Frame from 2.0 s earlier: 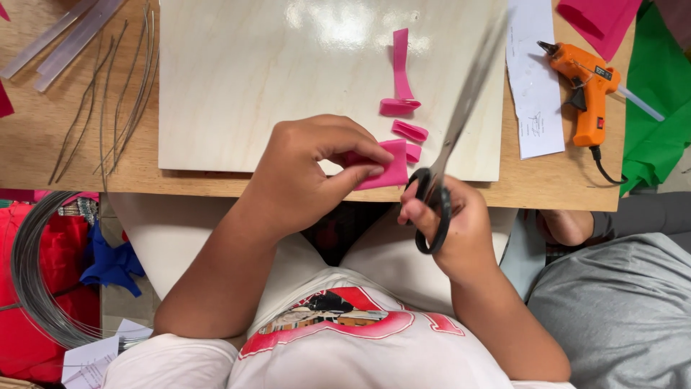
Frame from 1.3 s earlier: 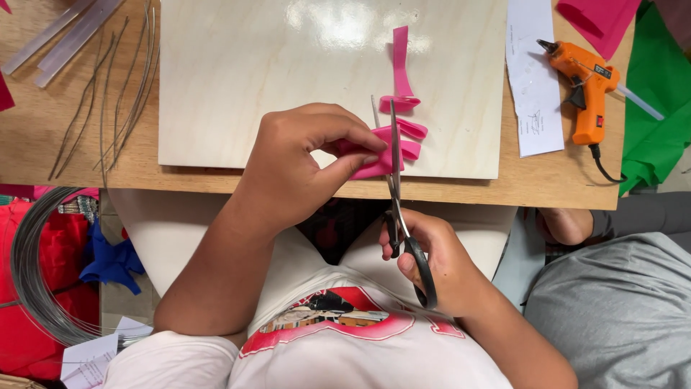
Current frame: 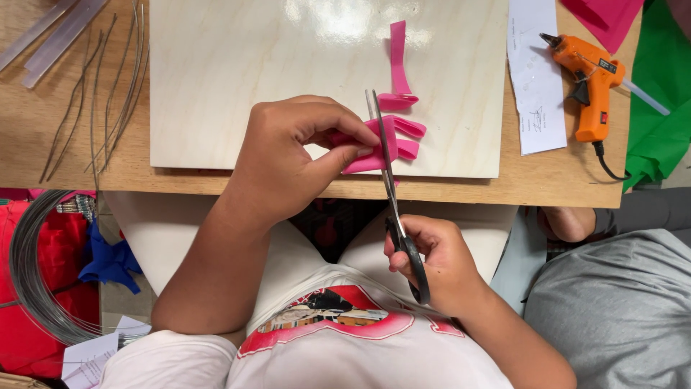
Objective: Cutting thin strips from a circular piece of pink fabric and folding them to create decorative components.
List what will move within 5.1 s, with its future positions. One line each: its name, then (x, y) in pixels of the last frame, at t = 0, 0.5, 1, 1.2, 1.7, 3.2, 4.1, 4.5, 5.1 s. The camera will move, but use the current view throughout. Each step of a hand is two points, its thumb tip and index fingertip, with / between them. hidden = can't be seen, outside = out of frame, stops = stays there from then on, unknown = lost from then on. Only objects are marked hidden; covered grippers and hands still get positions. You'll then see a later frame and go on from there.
black-handled scissors: (392, 197) (393, 194) (393, 187) (391, 184) (451, 148) (388, 203) stops
folded pink fabric strip: (370, 146) (374, 147) (377, 153) (372, 155) (381, 182) (371, 157) (368, 148) stops
left hand: (365, 145)/(375, 143) (368, 144)/(379, 143) (372, 151)/(383, 148) (369, 151)/(381, 148) (382, 176)/(395, 173) (357, 151)/(376, 142) (356, 146)/(366, 139) (354, 150)/(369, 141) (368, 146)/(339, 120)
right hand: (391, 256)/(391, 257) (393, 252)/(391, 256) (393, 246)/(390, 253) (388, 245)/(391, 254) (396, 197)/(399, 200) (395, 253)/(377, 248) (399, 254)/(381, 252) (396, 253)/(380, 251) (392, 250)/(388, 256)

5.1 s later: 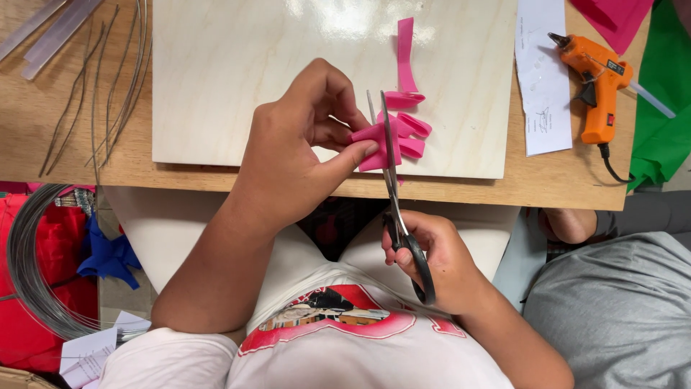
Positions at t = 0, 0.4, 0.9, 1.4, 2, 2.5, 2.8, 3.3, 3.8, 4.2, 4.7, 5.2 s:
black-handled scissors: (394, 199) (394, 195) (394, 193) (392, 190) (425, 173) (459, 134) (466, 130) (426, 167) (399, 197) (402, 191) (400, 186) (404, 182)
folded pink fabric strip: (378, 147) (377, 143) (377, 150) (374, 152) (374, 161) (396, 166) (402, 161) (387, 133) (400, 134) (399, 131) (390, 126) (395, 128)
left hand: (375, 145)/(346, 118) (375, 140)/(334, 97) (376, 143)/(334, 92) (375, 145)/(333, 94) (381, 154)/(335, 105) (400, 164)/(368, 144) (401, 162)/(399, 152) (384, 146)/(384, 122) (395, 150)/(400, 120) (398, 148)/(399, 117) (390, 139)/(390, 102) (397, 144)/(398, 106)
right hand: (397, 250)/(391, 255) (393, 250)/(395, 256) (394, 249)/(394, 257) (391, 248)/(396, 254) (408, 222)/(394, 223) (390, 181)/(396, 184) (396, 173)/(406, 177) (408, 222)/(389, 199) (407, 263)/(366, 231) (409, 255)/(380, 241) (406, 253)/(388, 249) (406, 247)/(386, 248)

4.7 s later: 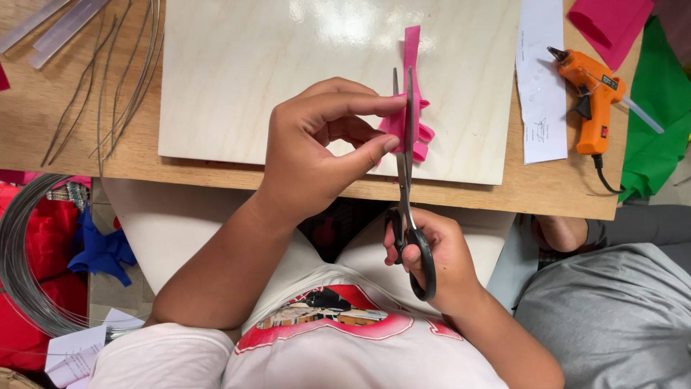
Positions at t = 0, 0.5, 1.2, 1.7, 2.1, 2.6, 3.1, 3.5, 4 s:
black-handled scissors: (405, 186) (409, 182) (410, 170) (443, 149) (490, 92) outside outside outside outside
folded pink fabric strip: (399, 125) (404, 128) (403, 139) (348, 111) (344, 119) (419, 50) outside outside outside
left hand: (399, 138)/(401, 102) (405, 143)/(408, 106) (403, 153)/(406, 119) (332, 111)/(336, 75) (352, 77)/(353, 76) (440, 10)/outside (403, 37)/(418, 2) outside (411, 42)/outside
right hand: (411, 250)/(390, 248) (410, 244)/(388, 247) (407, 219)/(388, 233) (435, 197)/(402, 199) (444, 146)/(431, 127) outside outside outside outside

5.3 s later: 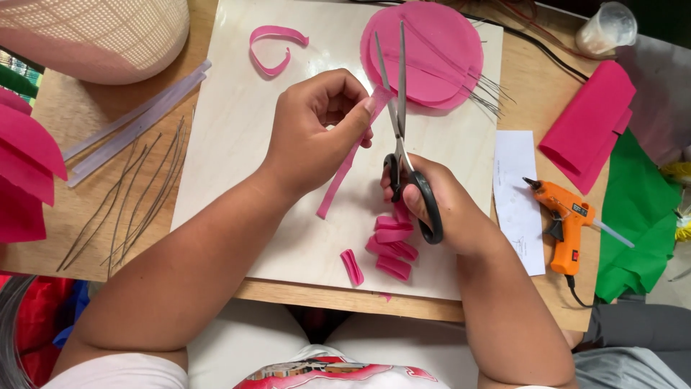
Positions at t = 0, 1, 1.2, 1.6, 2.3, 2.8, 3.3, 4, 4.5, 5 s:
folded pink fabric strip: (349, 157) (350, 163) (347, 160) (325, 159) (337, 159) (337, 160) (334, 161) (357, 101) (354, 92) (314, 85)
left hand: (372, 104)/(363, 121) (378, 105)/(366, 127) (378, 103)/(361, 123) (366, 96)/(352, 114) (371, 102)/(356, 121) (374, 104)/(360, 122) (370, 104)/(355, 120) (363, 96)/(352, 107) (351, 92)/(345, 99) (340, 82)/(337, 88)
right hand: (406, 188)/(385, 188) (401, 185)/(388, 197) (400, 188)/(391, 199) (400, 189)/(397, 203) (399, 190)/(392, 205) (403, 190)/(393, 205) (398, 191)/(396, 207) (396, 189)/(404, 210) stops

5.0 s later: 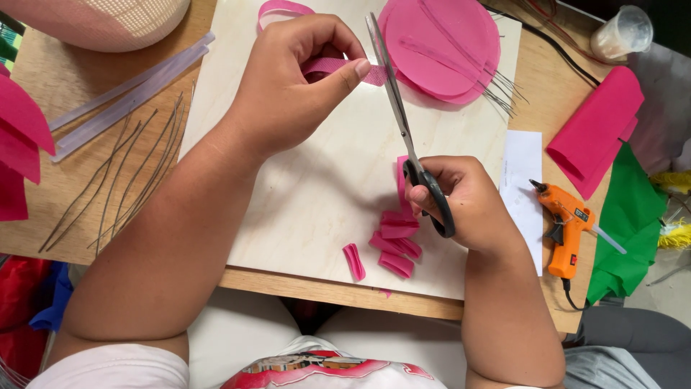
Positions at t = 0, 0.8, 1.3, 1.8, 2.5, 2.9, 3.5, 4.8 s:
black-handled scissors: (406, 132) (424, 115) (425, 109) (428, 104) (478, 91) (472, 93) (479, 94) (508, 93)
folded pink fabric strip: (335, 68) (309, 31) (275, 15) (241, 29) (241, 29) (304, 20) (275, 11) (275, 11)
thin pink fabric strip: (402, 184) (402, 184) (402, 184) (402, 184) (402, 184) (402, 184) (402, 184) (408, 158)
curled pink fabric strip: (279, 10) (279, 10) (279, 10) (279, 10) (279, 10) (338, 36) (298, 9) (298, 9)
tiny pink fabric scrap: hidden (369, 80) (369, 80) (378, 138) (385, 185) (377, 167) stops
left hand: (361, 66)/(358, 73) (318, 29)/(326, 30) (276, 20)/(286, 8) (343, 76)/(356, 67) (384, 188)/(389, 185) (329, 78)/(331, 68) (382, 132)/(404, 101) (422, 166)/(414, 143)
right hand: (412, 189)/(420, 208) (421, 162)/(415, 184) (419, 152)/(417, 177) (419, 146)/(417, 172) (466, 110)/(437, 142) (465, 120)/(438, 144) (470, 118)/(440, 141) (418, 150)/(434, 132)

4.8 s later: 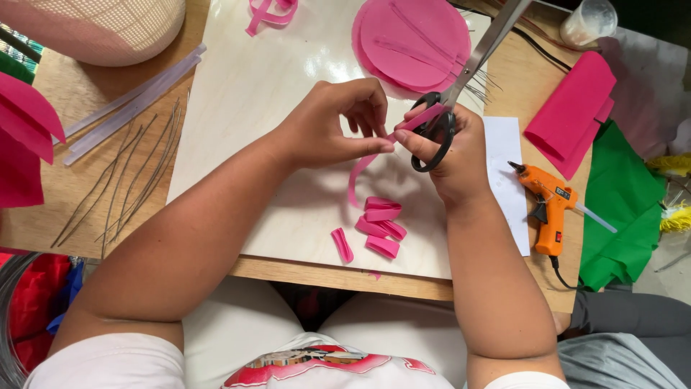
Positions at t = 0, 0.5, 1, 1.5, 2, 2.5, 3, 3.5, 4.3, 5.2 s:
black-handled scissors: (466, 73) (426, 76) (391, 103) (385, 108) (382, 107) (380, 108) (378, 108) (375, 108) (387, 100) (422, 82)
thin pink fabric strip: (387, 144) (366, 149) (349, 125) (349, 128) (345, 128) (337, 127) (348, 67) (319, 65) (290, 36) (277, 65)
left hand: (393, 145)/(384, 123) (393, 116)/(389, 112) (370, 74)/(367, 83) (374, 79)/(367, 89) (369, 77)/(361, 86) (363, 75)/(355, 83) (347, 65)/(345, 68) (341, 62)/(339, 65) (309, 23)/(307, 32) (366, 147)/(366, 129)
right hand: (390, 133)/(406, 116) (381, 141)/(393, 133) (392, 148)/(379, 160) (390, 151)/(380, 167) (387, 152)/(384, 169) (386, 154)/(387, 171) (384, 155)/(389, 173) (380, 158)/(393, 178) (388, 147)/(393, 169) (410, 112)/(401, 143)

